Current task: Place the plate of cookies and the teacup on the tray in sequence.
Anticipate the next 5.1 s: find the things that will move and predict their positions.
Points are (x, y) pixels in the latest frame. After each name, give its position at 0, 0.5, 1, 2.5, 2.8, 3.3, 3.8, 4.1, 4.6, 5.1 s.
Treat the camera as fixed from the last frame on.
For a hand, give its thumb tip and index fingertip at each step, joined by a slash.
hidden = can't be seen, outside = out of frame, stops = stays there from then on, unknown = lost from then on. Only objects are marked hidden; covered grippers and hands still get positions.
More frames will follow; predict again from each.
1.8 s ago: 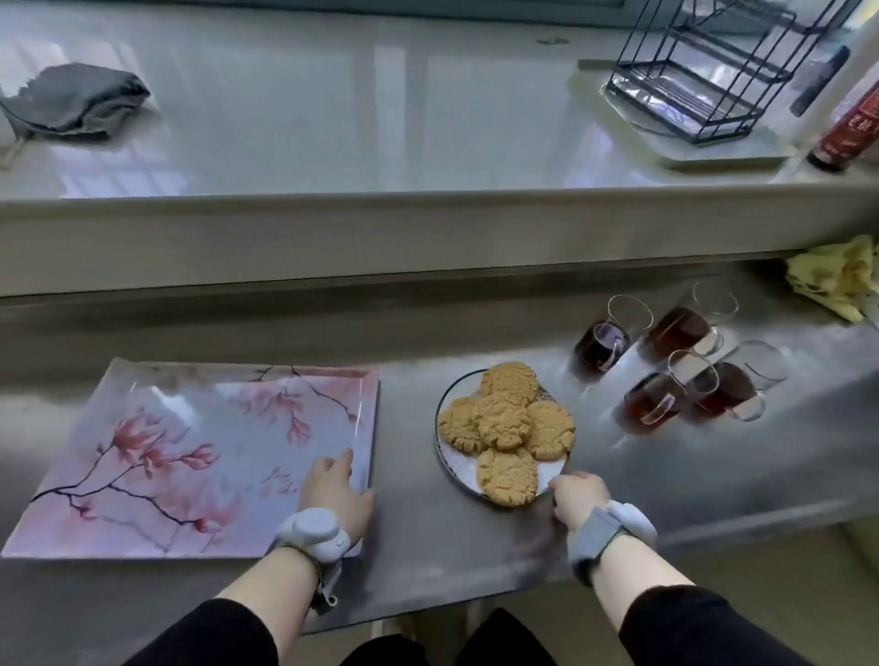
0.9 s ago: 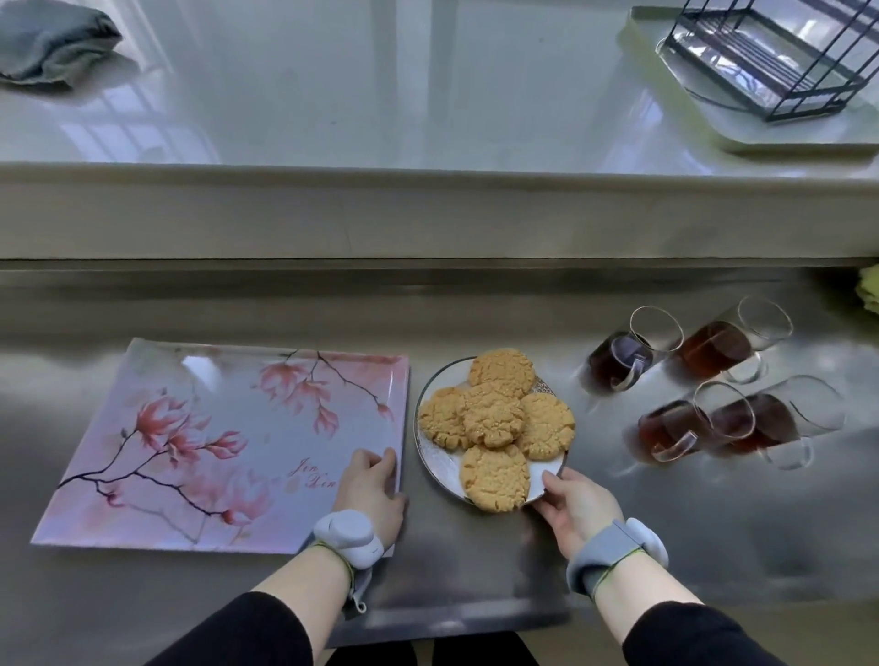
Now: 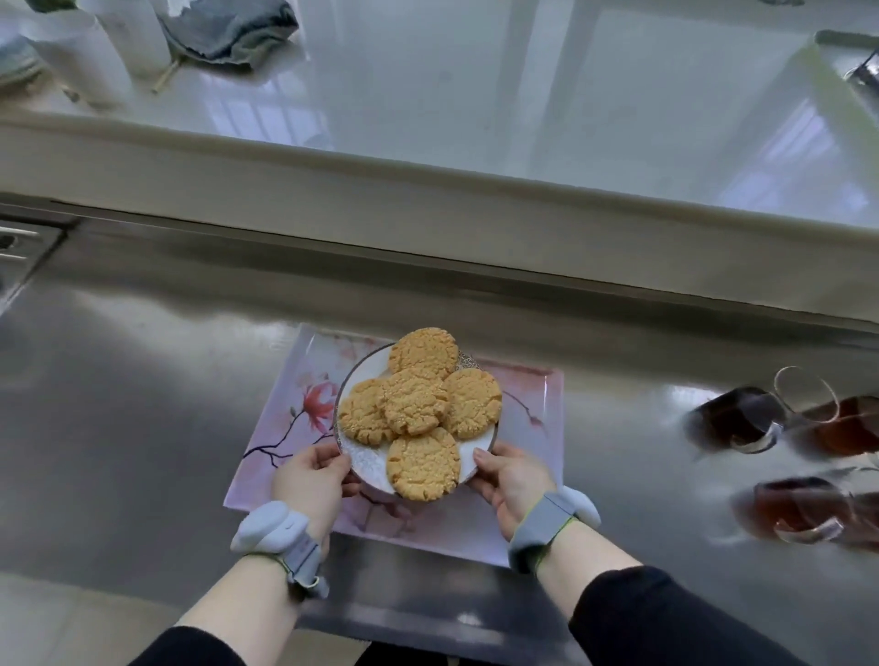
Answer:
plate of cookies: (418, 416) (354, 420) stops
glass mug of tea: (810, 508) (810, 508) (810, 508) (772, 496) (678, 466) (485, 375) (466, 363) stops
glass mug of tea: (867, 515) (867, 515) (867, 515) outside (762, 485) (558, 395) (539, 379) stops
glass mug of tea: (849, 426) (849, 426) (849, 426) (849, 426) (849, 426) (849, 426) (849, 426) (849, 426) (849, 426) outside
left hand: (344, 454)/(346, 445) (276, 464)/(290, 449) (353, 432)/(348, 432) (795, 518)/(774, 548) (680, 490)/(678, 525) (481, 396)/(489, 423) (468, 391)/(443, 409) (548, 439)/(540, 453) (795, 450)/(750, 433) (768, 421)/(763, 451)
right hand: (470, 459)/(467, 448) (403, 456)/(401, 446) (455, 465)/(461, 470) outside (778, 532)/(771, 547) (560, 441)/(556, 445) (524, 426)/(530, 427) (596, 462)/(607, 444) (859, 494)/outside outside

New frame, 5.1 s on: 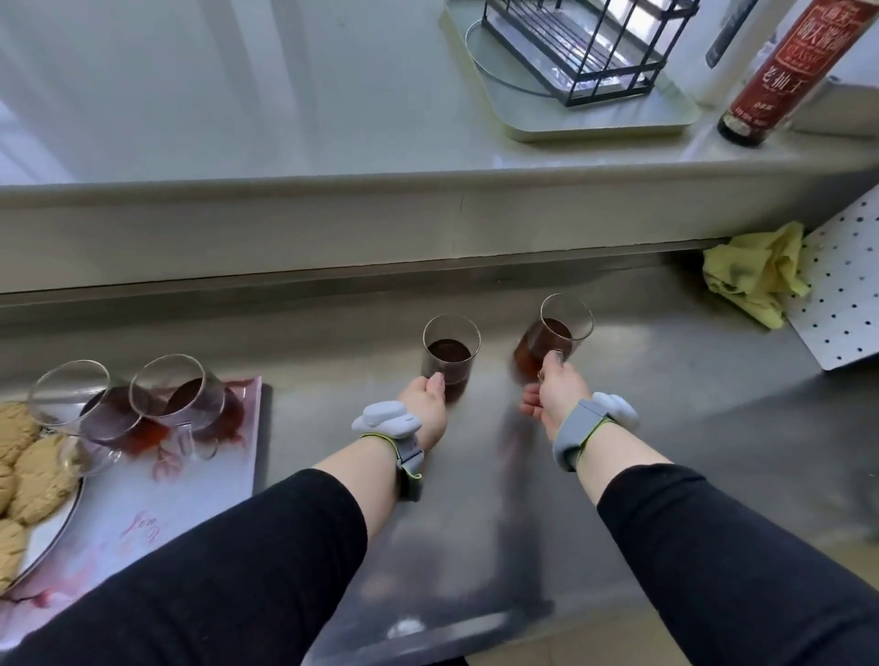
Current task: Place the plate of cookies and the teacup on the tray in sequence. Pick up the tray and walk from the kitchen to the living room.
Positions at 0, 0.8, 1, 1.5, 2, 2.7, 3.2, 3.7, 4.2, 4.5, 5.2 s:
pink floral tray: (89, 515) (89, 515) (89, 515) (89, 515) (89, 515) (89, 515) (94, 506) (93, 515) (93, 514) (101, 524) outside
glass mug of tea: (448, 354) (146, 524) (42, 558) (12, 551) (20, 533) outside stops
glass mug of tea: (552, 336) (245, 511) (143, 554) (117, 544) (113, 522) (93, 535) stops
left hand: (436, 372)/(440, 402) (126, 551)/(127, 599) (37, 582)/(44, 633) (30, 570)/(38, 613) (39, 559)/(68, 583) outside outside outside outside outside outside
right hand: (550, 354)/(542, 371) (257, 537)/(241, 572) (164, 573)/(149, 610) (148, 556)/(131, 598) (133, 550)/(127, 586) (241, 544)/(229, 559) (252, 513)/(256, 543) (260, 485)/(269, 513) (250, 520)/(279, 534) (277, 604)/(302, 585) outside

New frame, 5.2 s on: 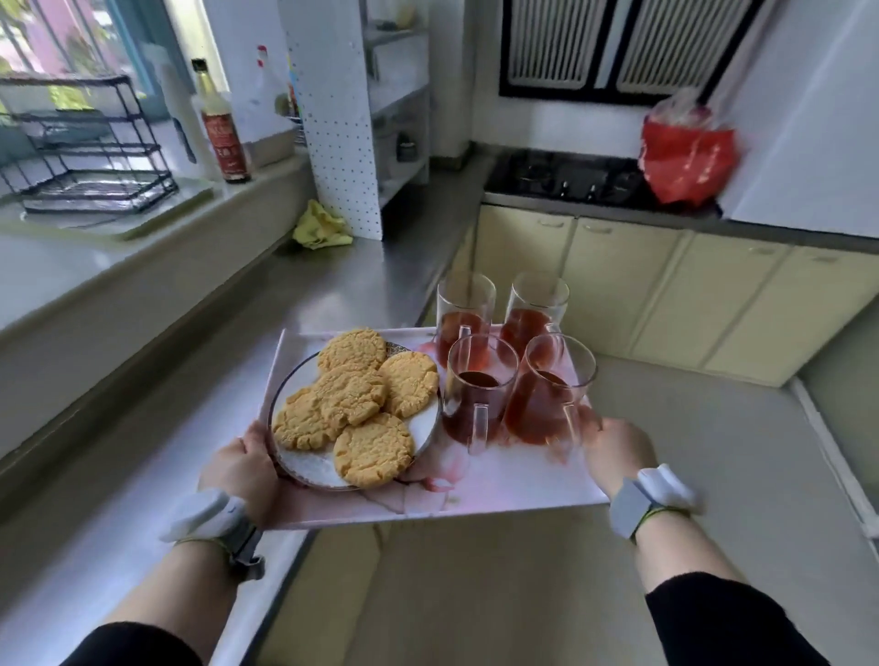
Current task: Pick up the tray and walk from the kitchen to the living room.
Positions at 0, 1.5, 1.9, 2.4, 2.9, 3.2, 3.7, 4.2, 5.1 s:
pink floral tray: (426, 426) outside outside outside hidden hidden hidden hidden hidden
left hand: (251, 419)/(264, 451) outside outside outside outside outside unknown
right hand: (583, 412)/(578, 400) outside unknown

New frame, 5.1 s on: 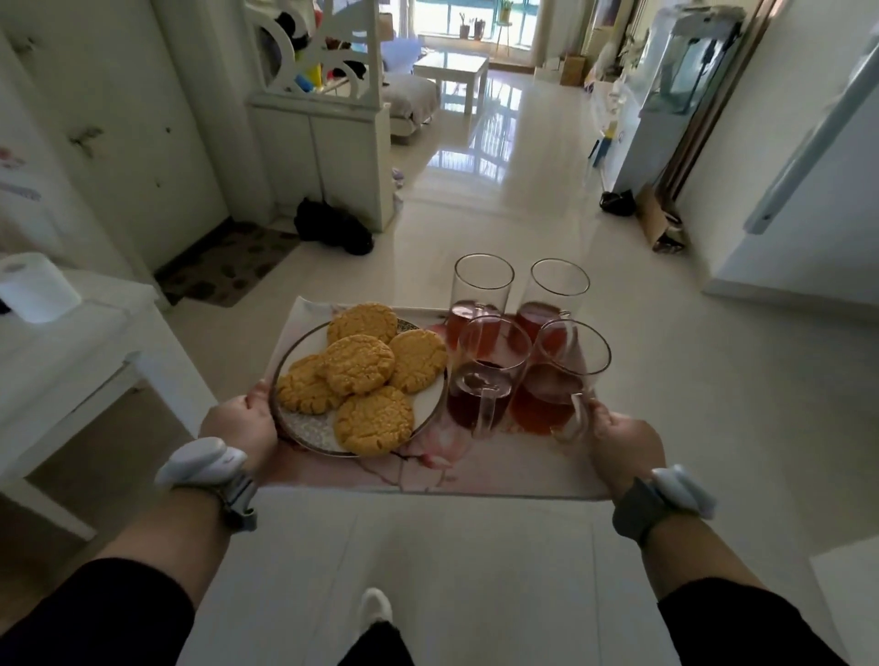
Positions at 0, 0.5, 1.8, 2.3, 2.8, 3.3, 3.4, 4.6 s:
pink floral tray: (437, 405) (434, 236) (465, 108) (468, 86) (472, 70) (475, 57) (473, 55) (466, 36)
left hand: (257, 375)/(255, 415) (327, 207)/(324, 238) (411, 93)/(408, 110) (423, 75)/(420, 90) (434, 60)/(431, 73) (441, 49)/(438, 61) (440, 48)/(437, 59) (441, 29)/(439, 38)
right hand: (594, 395)/(582, 435) (535, 229)/(529, 262) (515, 104)/(512, 123) (510, 83)/(508, 98) (509, 67)/(507, 82) (506, 55)/(504, 65) (504, 53)/(502, 62) (491, 35)/(490, 43)

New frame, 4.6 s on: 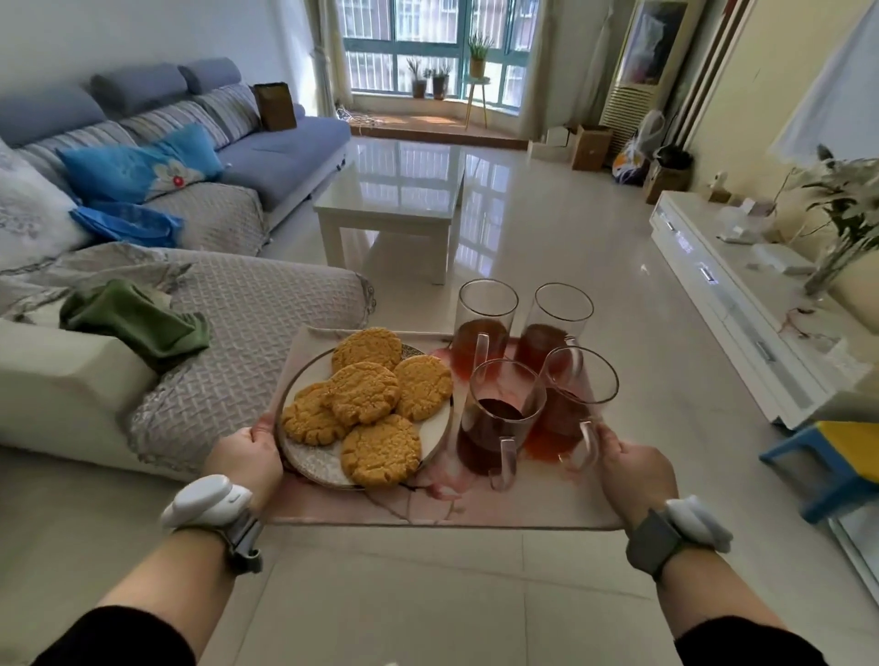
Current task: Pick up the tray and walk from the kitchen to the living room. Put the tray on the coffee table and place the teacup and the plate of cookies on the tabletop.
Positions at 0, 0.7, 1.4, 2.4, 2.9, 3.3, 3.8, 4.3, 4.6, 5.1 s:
pink floral tray: (442, 431) (472, 244) (478, 173) (467, 135) (455, 131) (434, 139) (412, 159) (408, 183) (408, 190) (408, 195)
left hand: (264, 406)/(264, 444) (379, 220)/(377, 246) (416, 152)/(414, 170) (424, 124)/(423, 140) (424, 125)/(425, 138) (412, 134)/(415, 148) (401, 155)/(404, 167) (402, 182)/(407, 192) (403, 191)/(409, 197) (405, 197)/(410, 205)
right hand: (602, 417)/(599, 469) (561, 224)/(560, 254) (540, 157)/(539, 180) (509, 119)/(509, 129) (486, 111)/(490, 117) (458, 117)/(462, 126) (427, 138)/(433, 146) (419, 162)/(423, 169) (419, 170)/(423, 176) (416, 173)/(422, 180)

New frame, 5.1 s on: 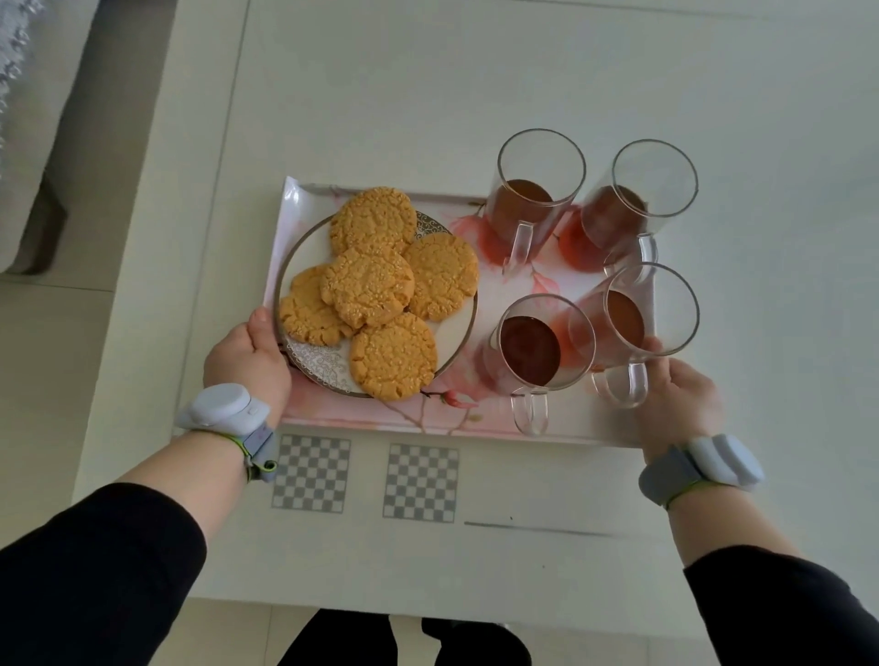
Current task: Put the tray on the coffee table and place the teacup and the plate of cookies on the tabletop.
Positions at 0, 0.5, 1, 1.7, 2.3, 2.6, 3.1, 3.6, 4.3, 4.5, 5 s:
pink floral tray: (464, 316) (462, 313) (441, 324) stops
glass mug of tea: (534, 349) (534, 349) (534, 349) (520, 343) (758, 281) outside outside outside outside stops
glass mug of tea: (633, 321) (633, 321) (633, 321) (615, 337) outside outside outside outside outside stops
left hand: (253, 308)/(267, 342) (255, 312)/(268, 347) (358, 355)/(358, 368) (528, 403)/(536, 441) (822, 357)/(800, 413) outside outside outside outside (830, 247)/(814, 258) (555, 253)/(503, 268)
right hand: (660, 340)/(634, 381) (651, 346)/(635, 382) (679, 381)/(637, 382) (632, 392)/(591, 423) outside outside outside outside outside outside (651, 247)/(645, 250)

